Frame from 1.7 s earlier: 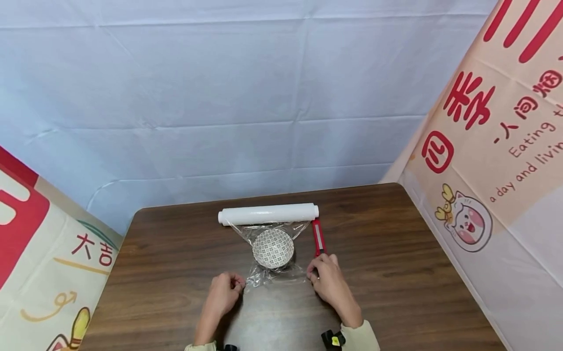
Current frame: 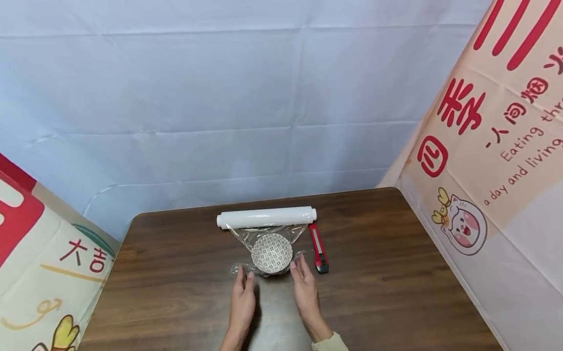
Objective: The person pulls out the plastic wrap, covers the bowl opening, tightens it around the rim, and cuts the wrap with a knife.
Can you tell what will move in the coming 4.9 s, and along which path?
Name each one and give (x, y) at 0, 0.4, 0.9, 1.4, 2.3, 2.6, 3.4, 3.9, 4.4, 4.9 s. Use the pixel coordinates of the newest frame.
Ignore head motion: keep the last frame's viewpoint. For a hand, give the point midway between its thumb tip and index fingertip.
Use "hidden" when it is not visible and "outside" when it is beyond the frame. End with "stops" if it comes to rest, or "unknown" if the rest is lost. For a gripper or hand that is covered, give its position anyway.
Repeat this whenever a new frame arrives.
left hand: (251, 267) (255, 259) (261, 252) (261, 251) (265, 256) (265, 257) (260, 254) (260, 246) (264, 248) (264, 251)
right hand: (303, 257) (301, 252) (295, 248) (293, 248) (293, 252) (292, 253) (298, 246) (292, 241) (298, 238) (318, 217)

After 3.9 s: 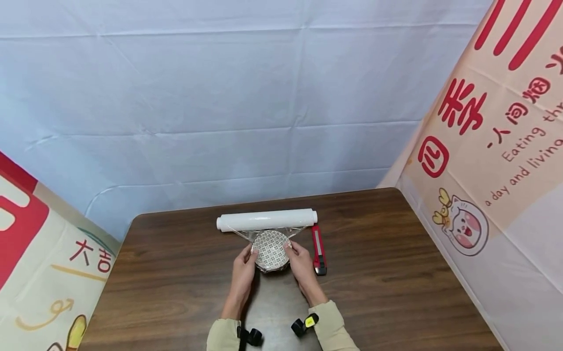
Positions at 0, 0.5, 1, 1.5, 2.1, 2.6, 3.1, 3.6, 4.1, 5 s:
patterned ceramic bowl: (272, 252) (273, 254) (273, 254) (272, 256) (269, 263) stops
left hand: (260, 246) (264, 248) (263, 250) (264, 251) (261, 258) (263, 264) (264, 267) (256, 260) (259, 242) (245, 240)
right hand: (292, 241) (298, 238) (319, 217) (312, 215) (313, 209) (311, 211) (310, 209) (311, 211) (310, 210) (317, 207)

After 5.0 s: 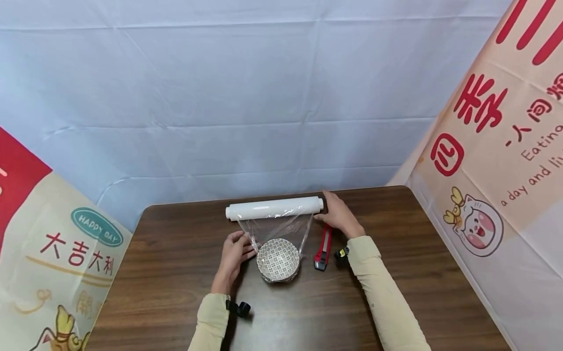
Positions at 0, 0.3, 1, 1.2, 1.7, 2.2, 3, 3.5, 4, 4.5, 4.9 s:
red utility knife: (324, 247) (324, 247) (324, 245) (323, 243) (323, 242) (337, 230) (316, 206) (305, 205) (299, 205) (301, 198) (298, 197)
left hand: (252, 233) (243, 222) (238, 207) (242, 207) stops
right hand: (325, 203) (332, 218) (330, 240) (327, 244) (329, 248) (340, 234) (323, 213) (315, 213) (307, 211) (308, 203) (304, 202)

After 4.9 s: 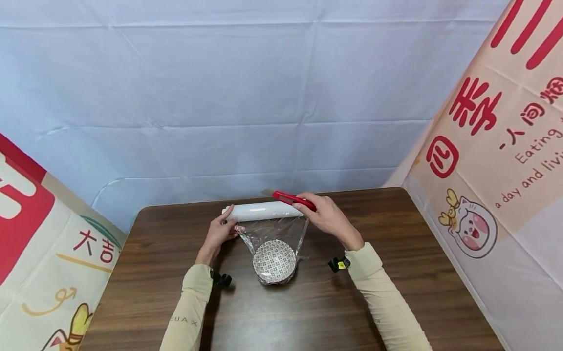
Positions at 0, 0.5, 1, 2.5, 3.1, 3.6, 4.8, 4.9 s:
red utility knife: (294, 200) (281, 205) (250, 211) (233, 218) (234, 218) (235, 217) stops
right hand: (300, 205) (288, 208) (261, 214) (247, 217) (249, 216) stops

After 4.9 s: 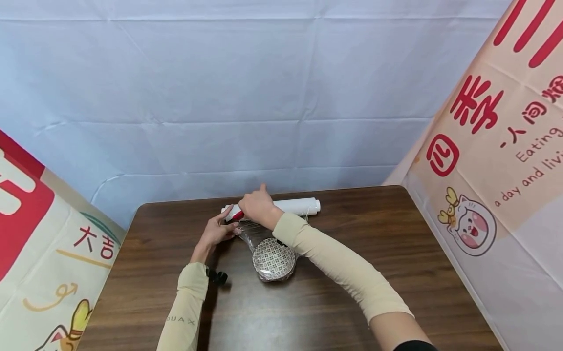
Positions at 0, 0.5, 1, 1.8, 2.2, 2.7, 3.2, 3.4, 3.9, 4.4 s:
red utility knife: (238, 214) (235, 219) (241, 213) (238, 217) (244, 214) (248, 211) (262, 200) (257, 203) (244, 207) (241, 212)
right hand: (253, 214) (250, 215) (255, 210) (252, 214) (258, 209) (263, 211) (276, 202) (271, 206) (258, 208) (252, 207)

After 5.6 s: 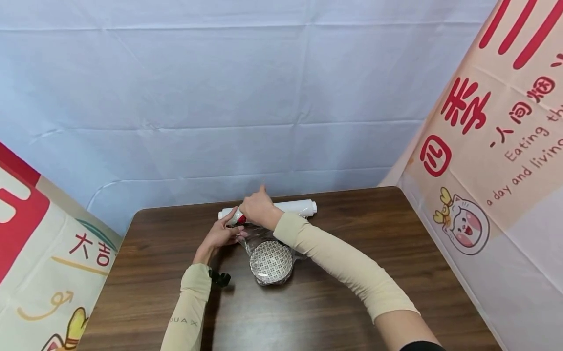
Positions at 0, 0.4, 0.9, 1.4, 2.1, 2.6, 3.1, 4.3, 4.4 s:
red utility knife: (242, 219) (245, 217) (247, 217) (247, 218) (256, 205) (263, 204) (255, 207) (251, 217) (264, 216)
right hand: (257, 215) (259, 213) (258, 211) (257, 210) (270, 206) (275, 205) (269, 207) (265, 211) (269, 208)

